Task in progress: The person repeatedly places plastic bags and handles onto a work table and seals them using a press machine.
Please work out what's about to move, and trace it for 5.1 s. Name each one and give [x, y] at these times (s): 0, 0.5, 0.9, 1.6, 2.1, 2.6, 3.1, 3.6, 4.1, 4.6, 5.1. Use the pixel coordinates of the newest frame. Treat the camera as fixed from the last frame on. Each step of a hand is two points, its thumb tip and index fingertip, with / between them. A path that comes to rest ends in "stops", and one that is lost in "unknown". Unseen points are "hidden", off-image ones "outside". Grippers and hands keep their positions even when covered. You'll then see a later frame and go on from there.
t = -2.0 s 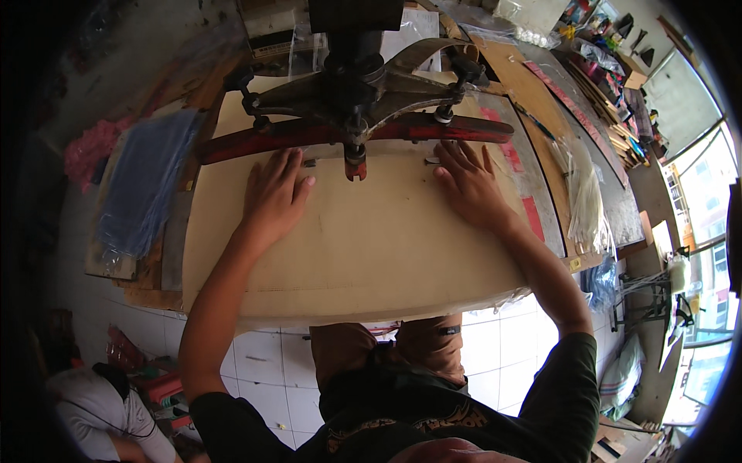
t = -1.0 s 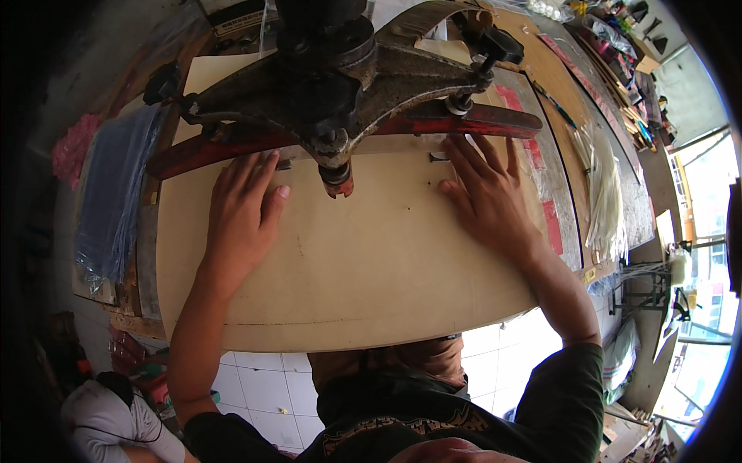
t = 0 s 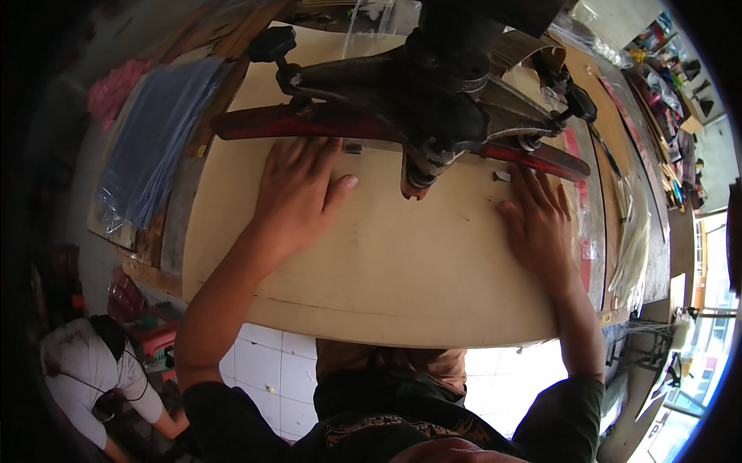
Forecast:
clear plastic handle strip: hidden hidden hidden hidden [628, 205] [640, 218] [519, 280] [464, 274] [451, 281] [479, 277] [426, 260]
left hand: [347, 179]/[333, 139] [347, 184]/[335, 139] [343, 186]/[334, 140] [342, 184]/[333, 152] [323, 207]/[318, 165] [353, 279]/[356, 224] [501, 301]/[495, 229] [371, 262]/[374, 221] [336, 268]/[344, 222] [343, 281]/[351, 241] [368, 193]/[371, 186]
right hand: [505, 203]/[516, 165] [507, 205]/[518, 169] [507, 203]/[518, 172] [630, 199]/[638, 200] [638, 200]/[640, 203] [666, 185]/[665, 196] [569, 275]/[557, 235] [551, 268]/[545, 247] [558, 302]/[559, 283] [572, 287]/[575, 267] [511, 222]/[501, 215]

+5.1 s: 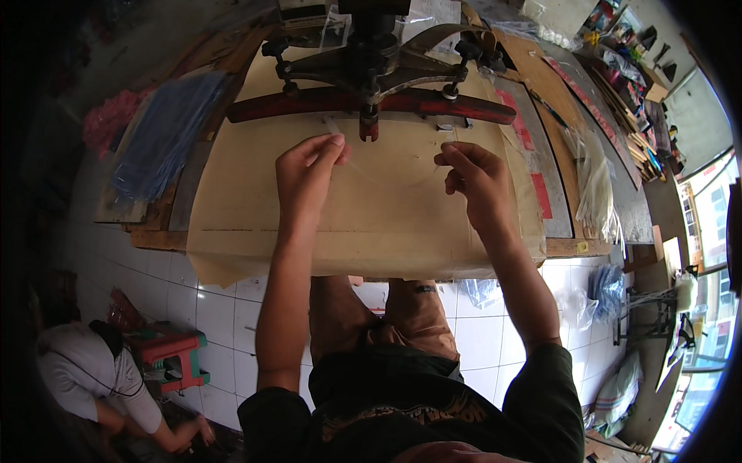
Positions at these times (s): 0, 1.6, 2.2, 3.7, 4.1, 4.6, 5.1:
clear plastic handle strip: [388, 190] [389, 163] stops
left hand: [337, 139]/[341, 139] [351, 148]/[350, 142] [351, 154]/[350, 141] [354, 155]/[348, 141] stops
right hand: [452, 149]/[444, 150] [425, 141]/[429, 140] [427, 143]/[429, 137] [420, 152]/[428, 137] [423, 152]/[428, 137] [420, 154]/[430, 138] [416, 155]/[428, 137]

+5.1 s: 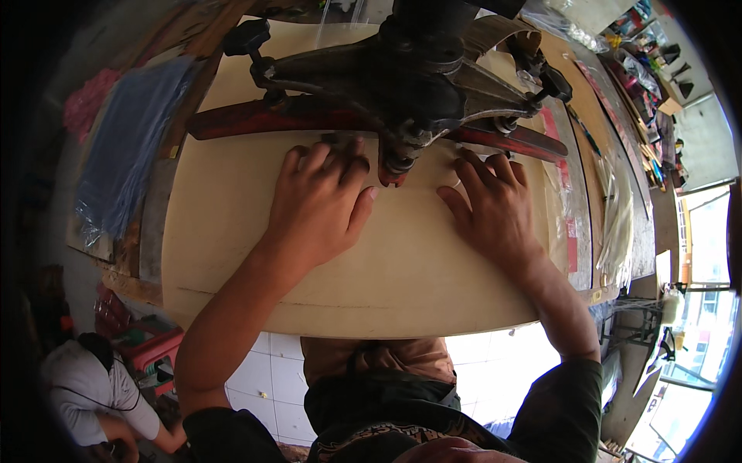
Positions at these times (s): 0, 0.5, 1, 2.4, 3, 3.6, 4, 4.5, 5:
clear plastic handle strip: [410, 197] [410, 192] [410, 191] [413, 191] [416, 190] [417, 191] [417, 193] stops
right hand: [443, 191]/[460, 167] [439, 196]/[461, 167] [439, 197]/[459, 167] [446, 191]/[464, 171] [458, 184]/[463, 159] [464, 185]/[466, 162] stops

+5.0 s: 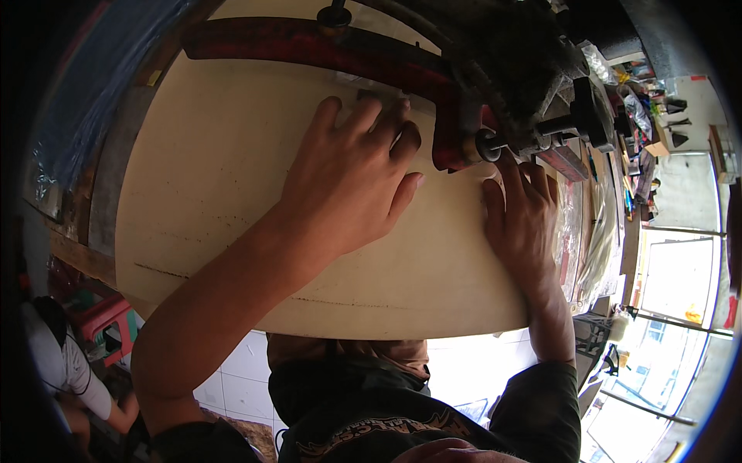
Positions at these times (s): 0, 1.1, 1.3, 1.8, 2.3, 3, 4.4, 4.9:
clear plastic handle strip: [452, 185] [453, 186] [452, 186] [452, 187] [452, 186] [455, 183] [443, 164] [443, 164]
left hand: [402, 175]/[400, 133] [404, 176]/[400, 135] [403, 177]/[399, 134] [404, 177]/[400, 133] [405, 177]/[401, 132] [413, 176]/[402, 137] outside outside
right hand: [493, 184]/[498, 153] [492, 185]/[498, 156] [491, 186]/[497, 156] [490, 186]/[498, 157] [492, 185]/[497, 156] [495, 183]/[496, 153] [489, 345]/[493, 335] [492, 338]/[495, 329]

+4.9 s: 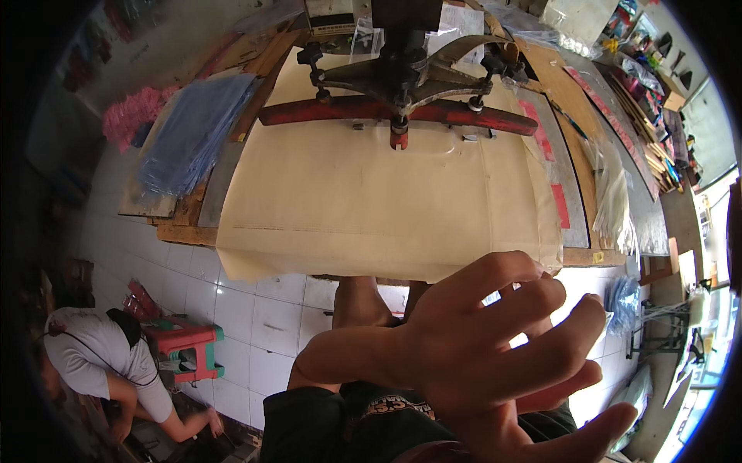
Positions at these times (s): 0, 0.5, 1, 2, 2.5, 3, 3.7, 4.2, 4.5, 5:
left hand: [564, 343]/[595, 371] [375, 245]/[363, 211] [280, 194]/[280, 187] [282, 198]/[282, 193] stops
right hand: [495, 275]/[495, 266] [520, 247]/[516, 241] [518, 221]/[515, 220] stops

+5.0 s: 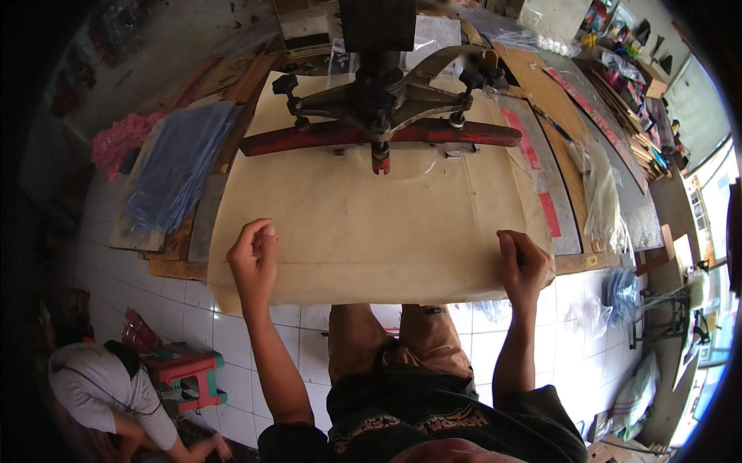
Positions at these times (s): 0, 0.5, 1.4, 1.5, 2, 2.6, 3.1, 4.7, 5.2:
clear plastic bag: [388, 208] [388, 208] [391, 187] [391, 188] [392, 191] [407, 279] [432, 263] [431, 295] [437, 306]
clear plastic handle strip: [401, 177] [401, 177] [399, 162] [399, 163] [400, 166] [422, 302] [484, 227] [434, 263] [446, 255]
left hand: [270, 228]/[270, 223] [272, 224]/[272, 221] [354, 146]/[352, 138] [354, 146]/[352, 139] [350, 150]/[349, 151] [333, 220]/[330, 216] [61, 273]/outside [336, 278]/[333, 266] [364, 289]/[355, 276]
right hand: [506, 236]/[503, 235] [495, 238]/[494, 234] [444, 145]/[443, 139] [444, 146]/[443, 140] [443, 151]/[443, 151] [513, 215]/[518, 218] [593, 79]/[571, 65] [524, 260]/[517, 257] [537, 268]/[534, 264]

